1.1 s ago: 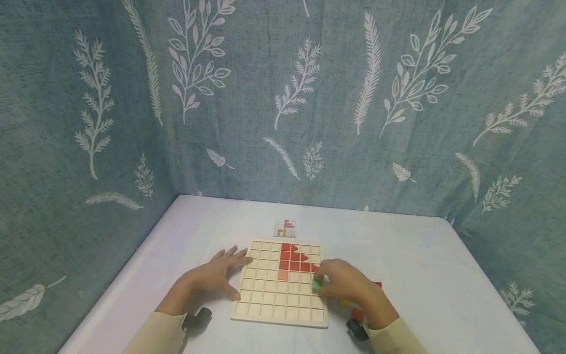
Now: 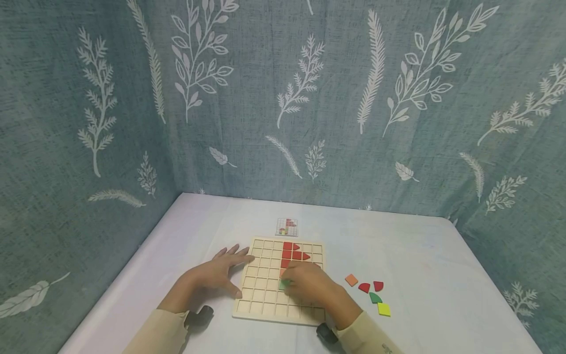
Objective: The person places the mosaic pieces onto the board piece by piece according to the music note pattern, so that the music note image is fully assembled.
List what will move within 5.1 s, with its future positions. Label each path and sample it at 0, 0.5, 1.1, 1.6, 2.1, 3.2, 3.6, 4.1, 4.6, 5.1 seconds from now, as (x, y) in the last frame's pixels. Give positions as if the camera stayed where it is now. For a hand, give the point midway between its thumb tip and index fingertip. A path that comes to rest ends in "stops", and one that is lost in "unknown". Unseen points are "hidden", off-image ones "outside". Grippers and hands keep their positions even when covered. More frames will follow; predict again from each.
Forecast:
orange square tile: (351, 280) (351, 280) (351, 280) (351, 280) (351, 280) (350, 280) (345, 278) (327, 281) (309, 286) (292, 292)
right hand: (277, 285) (276, 288) (276, 288) (276, 288) (300, 283) (340, 283) (335, 280) (316, 281) (300, 286) (284, 293)

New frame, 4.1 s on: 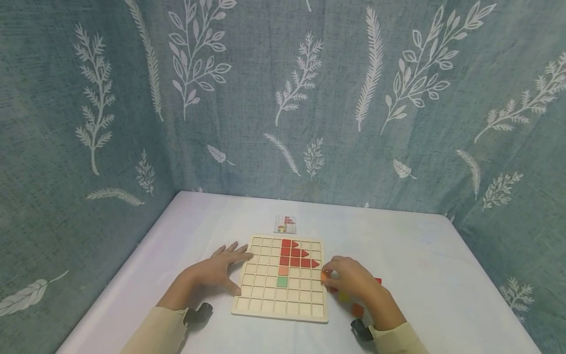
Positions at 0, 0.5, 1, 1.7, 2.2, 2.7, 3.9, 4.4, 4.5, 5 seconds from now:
orange square tile: (325, 278) (308, 283) (291, 289) (280, 294) stops
right hand: (315, 278) (298, 283) (283, 290) (275, 299) (276, 298) (271, 297) (316, 279) (358, 280) (361, 282) (366, 286)

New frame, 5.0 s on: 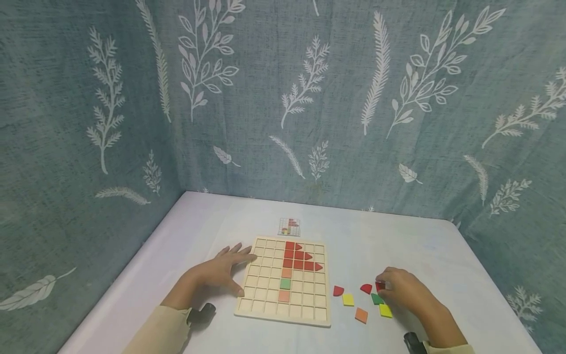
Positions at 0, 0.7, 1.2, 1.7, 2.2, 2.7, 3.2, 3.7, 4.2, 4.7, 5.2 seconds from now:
red quarter-circle tile: (379, 285) (374, 280) (349, 276) (326, 280) (301, 288) (285, 301) (281, 305) stops
right hand: (370, 290) (362, 284) (337, 280) (314, 283) (291, 292) (278, 307) (275, 311) (273, 310) (272, 311) (273, 310) (284, 305)

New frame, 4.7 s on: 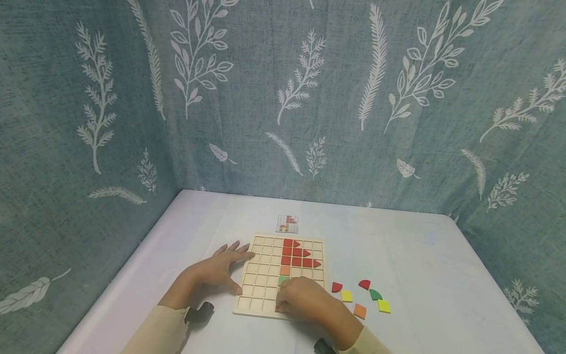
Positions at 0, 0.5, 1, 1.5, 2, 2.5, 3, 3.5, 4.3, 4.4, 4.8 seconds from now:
red quarter-circle tile: (364, 284) (364, 284) (364, 284) (364, 284) (364, 281) (359, 278) (344, 270) (314, 266) (280, 271) (277, 273) (271, 277)
right hand: (271, 309) (282, 304) (316, 287) (346, 284) (352, 285) (349, 283) (332, 275) (304, 271) (272, 275) (270, 277) (265, 281)

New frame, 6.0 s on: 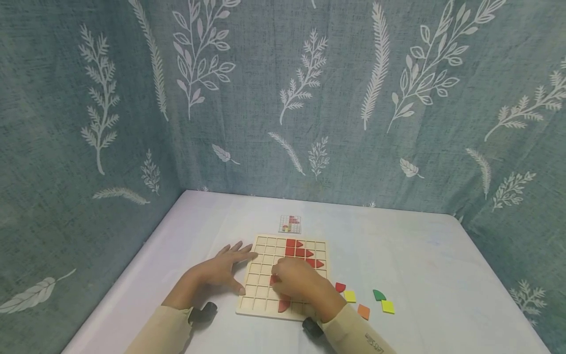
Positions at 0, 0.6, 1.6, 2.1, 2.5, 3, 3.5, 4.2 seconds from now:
red quarter-circle tile: (340, 287) hidden (340, 281) (353, 280) (354, 280) (348, 272) (321, 264) (285, 272)
right hand: (270, 283) (292, 274) (331, 280) (346, 275) (346, 280) (340, 274) (311, 268) (280, 273)

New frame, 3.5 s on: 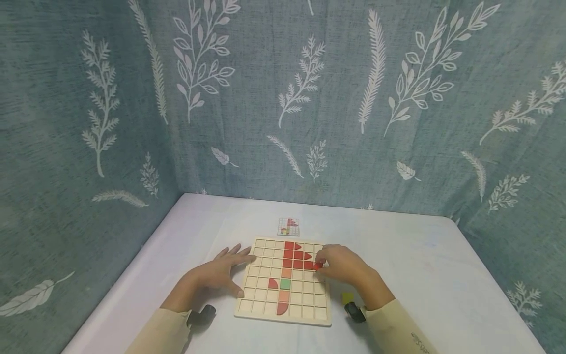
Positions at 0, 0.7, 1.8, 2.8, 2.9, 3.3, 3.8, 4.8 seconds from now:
red quarter-circle tile: (319, 265) (284, 274) (261, 281) stops
right hand: (309, 270) (279, 275) (254, 280) (254, 282) (255, 282) (257, 281) (268, 277) (320, 283)

